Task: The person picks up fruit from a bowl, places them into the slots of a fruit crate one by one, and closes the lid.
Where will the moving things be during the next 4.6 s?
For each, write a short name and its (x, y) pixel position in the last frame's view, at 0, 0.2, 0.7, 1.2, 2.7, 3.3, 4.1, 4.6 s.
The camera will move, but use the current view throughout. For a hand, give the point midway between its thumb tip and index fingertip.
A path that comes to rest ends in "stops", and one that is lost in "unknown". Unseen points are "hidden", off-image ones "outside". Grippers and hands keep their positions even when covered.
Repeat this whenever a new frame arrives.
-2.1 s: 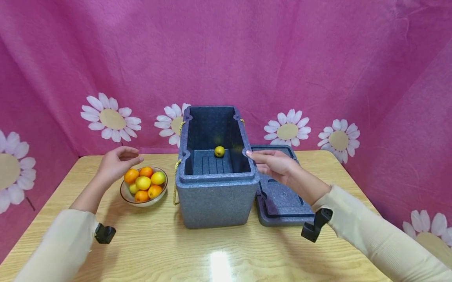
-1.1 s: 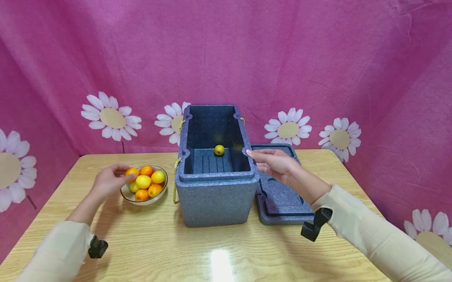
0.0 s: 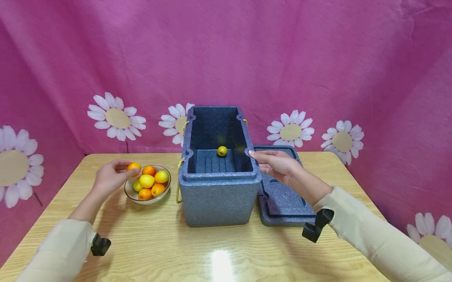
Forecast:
small orange fruit: (133, 168) (135, 166) (142, 163) (149, 157) (166, 134) (178, 123) (198, 116) (215, 108)
left hand: (143, 165) (144, 164) (150, 160) (157, 155) (173, 134) (185, 124) (205, 116) (222, 109)

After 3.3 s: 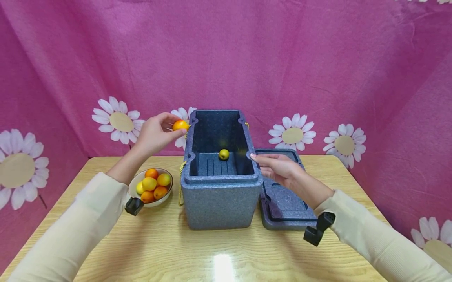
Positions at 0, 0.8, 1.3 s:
small orange fruit: (181, 126) (200, 119) (217, 111)
left hand: (187, 127) (207, 119) (224, 112)

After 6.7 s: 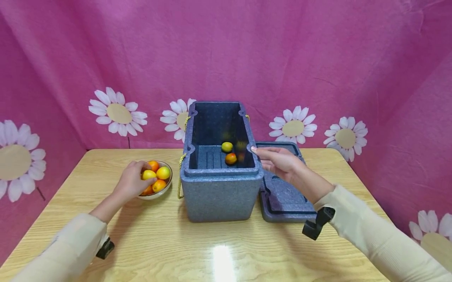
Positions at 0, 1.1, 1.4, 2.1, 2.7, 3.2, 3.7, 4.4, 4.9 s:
yellow lemon: (148, 175) (148, 176) (148, 176) (153, 169) (157, 159) (158, 144) (169, 130) (191, 119) (203, 113)
left hand: (159, 173) (158, 174) (158, 173) (163, 167) (166, 156) (168, 143) (179, 130) (199, 119) (210, 114)

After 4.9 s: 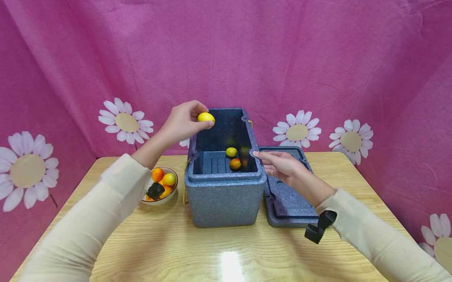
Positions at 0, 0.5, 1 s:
yellow lemon: (206, 119) (218, 114) (228, 105)
left hand: (213, 120) (225, 114) (234, 105)

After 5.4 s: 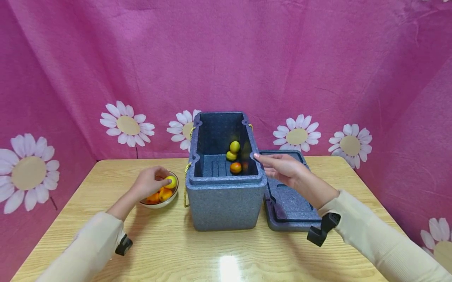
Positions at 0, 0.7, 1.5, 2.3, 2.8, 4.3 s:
greenish-yellow lemon: (170, 183) (169, 183) (165, 174) (163, 159) (167, 149) (188, 128)
left hand: (176, 176) (179, 179) (174, 171) (172, 158) (175, 148) (194, 127)

